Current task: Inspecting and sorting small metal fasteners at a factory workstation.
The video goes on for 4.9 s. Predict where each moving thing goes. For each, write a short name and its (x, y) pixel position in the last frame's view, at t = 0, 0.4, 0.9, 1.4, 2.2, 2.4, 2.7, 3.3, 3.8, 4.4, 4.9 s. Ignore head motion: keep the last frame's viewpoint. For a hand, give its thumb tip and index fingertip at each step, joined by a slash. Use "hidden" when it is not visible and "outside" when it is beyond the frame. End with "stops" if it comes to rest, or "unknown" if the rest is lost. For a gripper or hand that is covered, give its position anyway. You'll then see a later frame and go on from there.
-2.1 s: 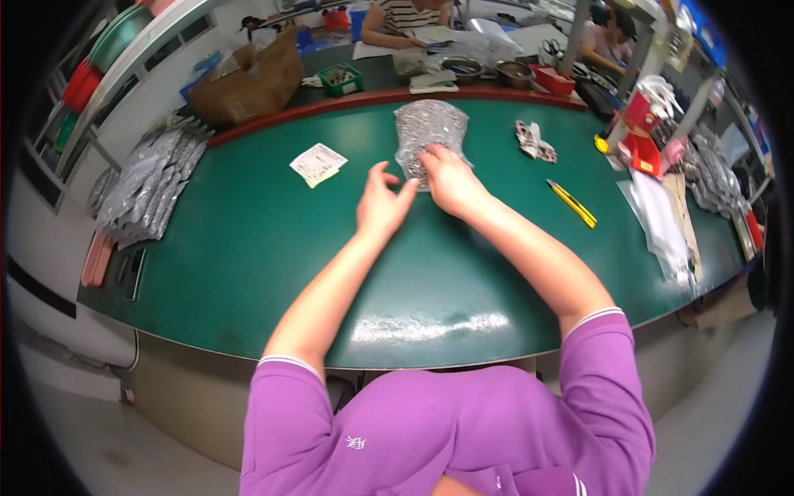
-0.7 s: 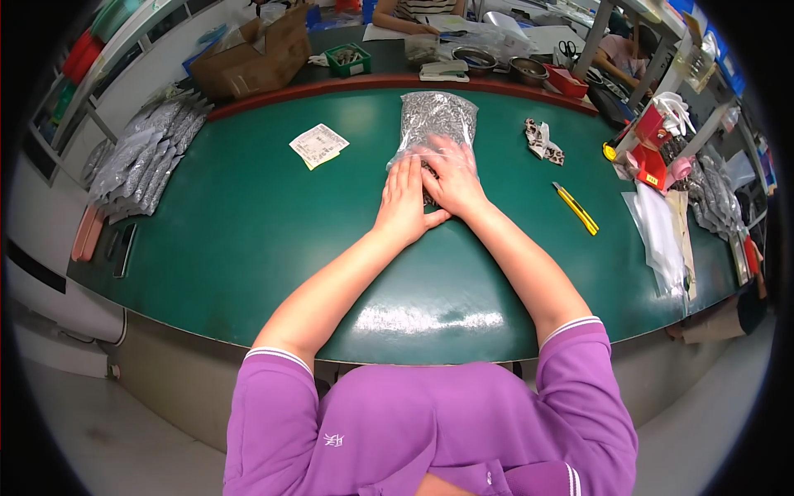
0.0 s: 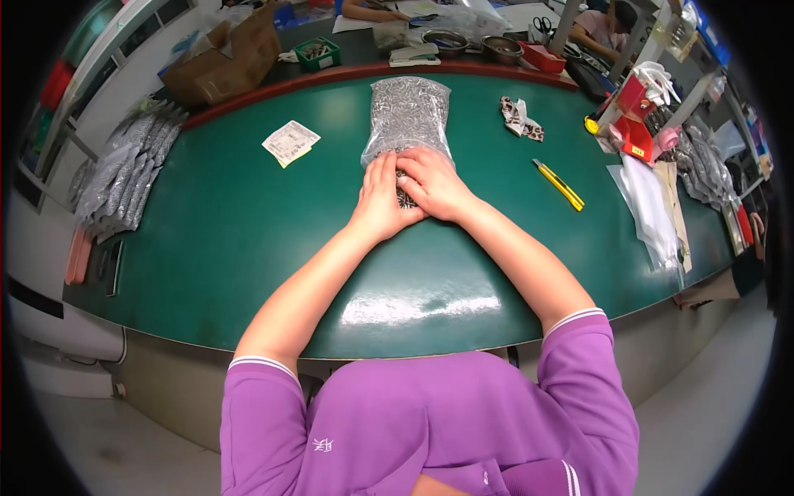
printed paper slips: (290, 143) (290, 143) (290, 143) (290, 143) (290, 143) (294, 139) (322, 147) (327, 151) stops
pile of small metal fasteners: (404, 191) (414, 198) (421, 192) stops
small metal fastener: hidden hidden hidden hidden hidden hidden hidden hidden hidden (456, 199) (429, 241)
left hand: (424, 213)/(390, 151) (432, 236)/(404, 170) (428, 256)/(415, 198) (417, 243)/(379, 181) (330, 175)/(317, 150) (299, 163)/(295, 149) (297, 168)/(307, 163) (370, 226)/(376, 212) (361, 217)/(363, 201) (366, 222)/(368, 189) (425, 240)/(427, 237)
right hand: (402, 180)/(396, 160) (420, 212)/(408, 182) (459, 226)/(452, 195) (469, 228)/(465, 204) unknown

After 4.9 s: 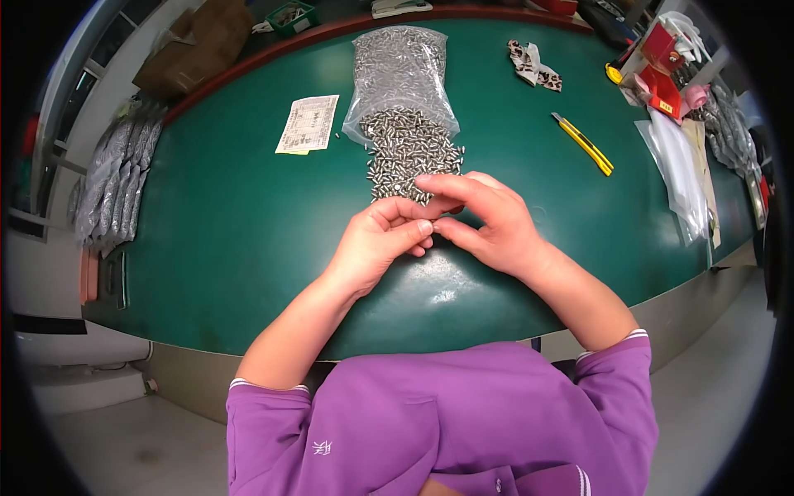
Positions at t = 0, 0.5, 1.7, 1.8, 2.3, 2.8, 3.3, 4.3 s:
small metal fastener: (432, 224) (432, 224) (427, 212) (420, 219) (426, 213) (439, 203) (390, 173) hidden
left hand: (427, 222)/(430, 216) (423, 222)/(425, 222) (415, 210)/(432, 218) (408, 214)/(424, 219) (412, 207)/(431, 215) (426, 197)/(444, 200) (378, 171)/(389, 172) (218, 273)/(214, 272)
right hand: (443, 222)/(421, 180) (437, 214)/(421, 177) (436, 215)/(421, 200) (430, 217)/(421, 209) (435, 213)/(425, 202) (443, 203)/(438, 195) (454, 172)/(448, 158) unknown

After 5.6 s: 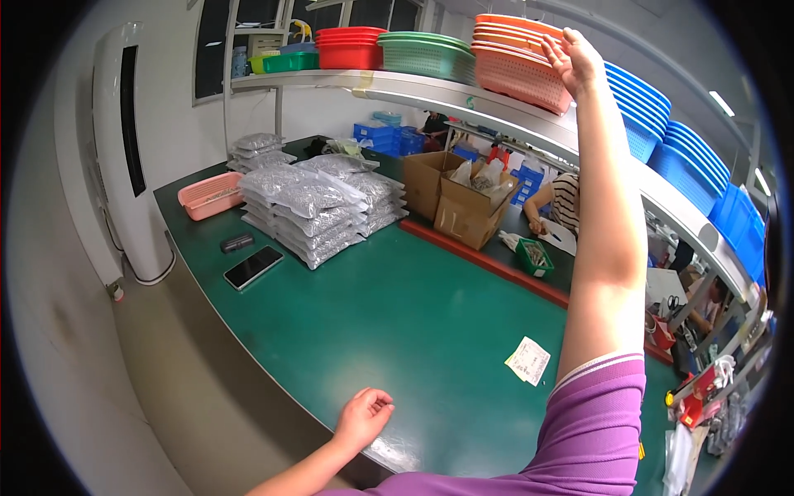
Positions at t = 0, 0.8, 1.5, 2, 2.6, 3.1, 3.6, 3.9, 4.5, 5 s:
pink plastic basket: (521, 26) (527, 14) hidden hidden (511, 41) (457, 148) (478, 338) (453, 355) stops
yellow utility knife: (641, 451) (641, 451) (641, 451) (641, 451) (641, 451) (641, 451) (641, 451) (641, 451) (632, 427) (593, 475)
left hand: (391, 407)/(387, 401) (395, 408)/(391, 405) (393, 410)/(391, 406) (397, 408)/(395, 404) (392, 398)/(389, 394) (384, 392)/(382, 388) (365, 375)/(364, 370) (353, 381)/(351, 374) (487, 453)/(492, 447) (522, 481)/(527, 477)
right hand: (563, 28)/(557, 33) (555, 16)/outside unknown

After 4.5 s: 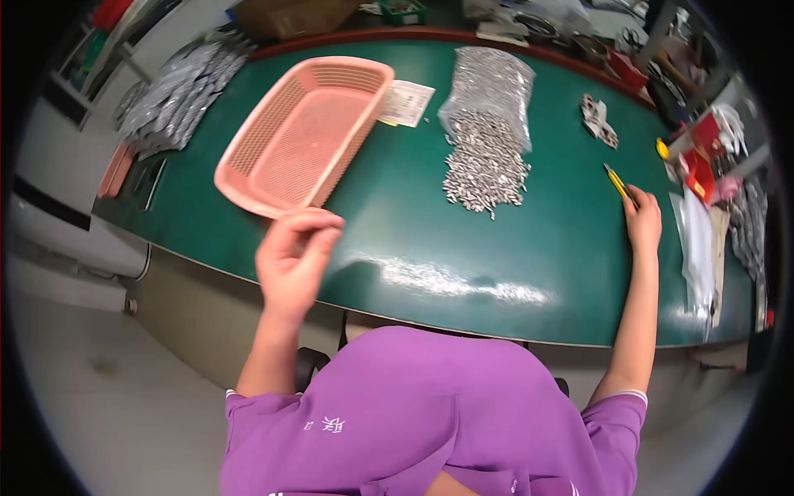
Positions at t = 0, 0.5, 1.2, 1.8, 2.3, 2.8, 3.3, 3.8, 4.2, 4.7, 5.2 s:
yellow utility knife: (622, 187) (557, 250) (531, 234) (494, 254) (482, 252) (485, 251) (501, 239) (539, 194) (541, 194) stops
small metal fastener: hidden hidden hidden (439, 262) (435, 264) (436, 265) (435, 258) (432, 227) (382, 208) (322, 185) (269, 167)
left hand: (329, 232)/(328, 222) (444, 267)/(448, 260) (441, 262)/(445, 251) (435, 259)/(436, 253) (434, 260)/(432, 255) (437, 262)/(432, 258) (436, 256)/(430, 251) (437, 222)/(438, 215) (366, 170)/(374, 160) (410, 154)/(416, 137) (415, 121)/(411, 115)
right hand: (626, 199)/(631, 187) (548, 265)/(552, 240) (516, 260)/(516, 231) (478, 273)/(477, 257) (470, 278)/(467, 263) (470, 272)/(467, 263) (479, 256)/(471, 237) (518, 209)/(516, 193) stops

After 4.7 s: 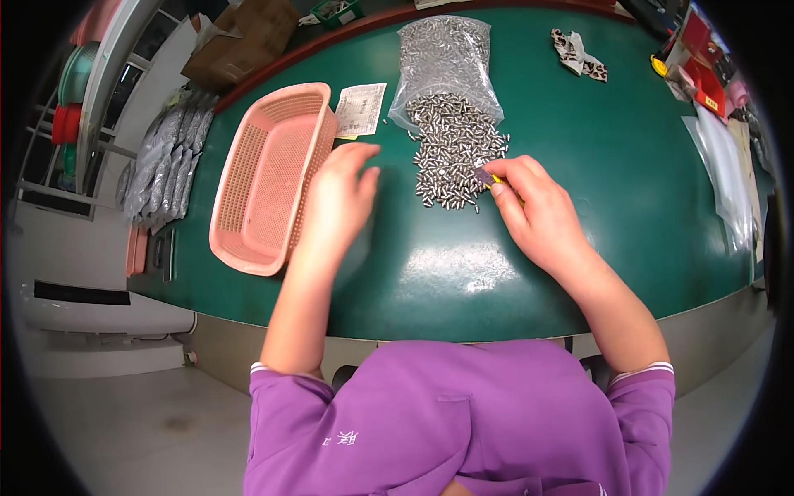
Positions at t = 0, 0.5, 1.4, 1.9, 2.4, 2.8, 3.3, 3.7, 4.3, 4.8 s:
yellow utility knife: (495, 181) (492, 183) (512, 179) (481, 235) (477, 258) stops
printed paper slips: (360, 110) (365, 104) (413, 270) (447, 252) stops
small metal fastener: (298, 226) (249, 223) stops
small metal fastener: (385, 122) hidden hidden hidden (442, 251) stops
left hand: (366, 167)/(367, 147) (373, 124)/(367, 120) (407, 319)/(405, 313) (425, 270)/(417, 265) (436, 259)/(430, 258) (437, 258)/(429, 256) (437, 257)/(428, 260) (439, 257)/(429, 261) (431, 255)/(426, 259) (433, 254)/(427, 258)
right hand: (496, 188)/(490, 173) (492, 190)/(487, 175) (498, 179)/(496, 163) (472, 238)/(458, 216) (468, 259)/(458, 244) (470, 261)/(462, 248) (473, 261)/(470, 255) (475, 261)/(473, 257) (467, 261)/(461, 249) (471, 260)/(465, 252)

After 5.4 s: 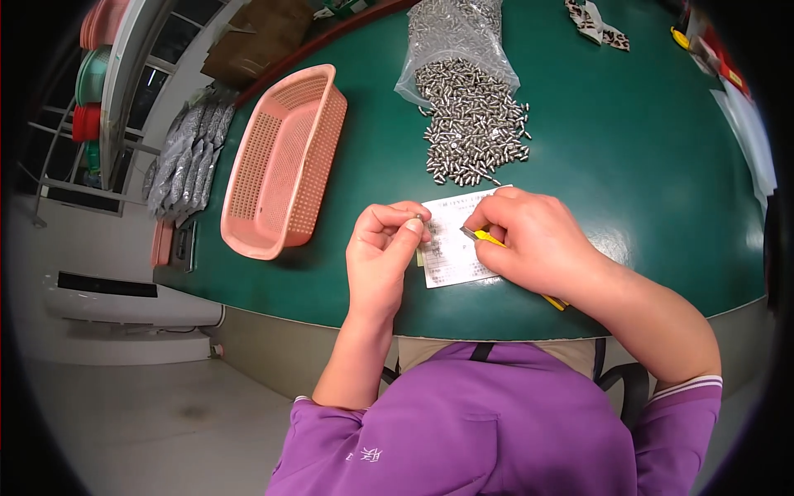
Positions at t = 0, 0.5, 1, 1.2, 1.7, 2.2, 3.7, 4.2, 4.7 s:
pink plastic basket: (283, 161) (283, 161) (283, 161) (292, 157) (302, 152) (290, 159) (283, 163) stops
left hand: (414, 223)/(409, 220) (404, 215)/(403, 200) (272, 192)/(270, 184) (243, 200)/(244, 190) (259, 197)/(262, 198) (247, 185)/(249, 181) (455, 250)/(449, 247) (455, 250)/(448, 250) (449, 248)/(441, 245)
right hand: (487, 242)/(481, 231) (487, 240)/(478, 224) (491, 239)/(484, 225) (488, 238)/(481, 223) (491, 239)/(485, 224) (485, 238)/(477, 222) (494, 253)/(492, 243) (494, 255)/(491, 244) (492, 240)/(485, 223)

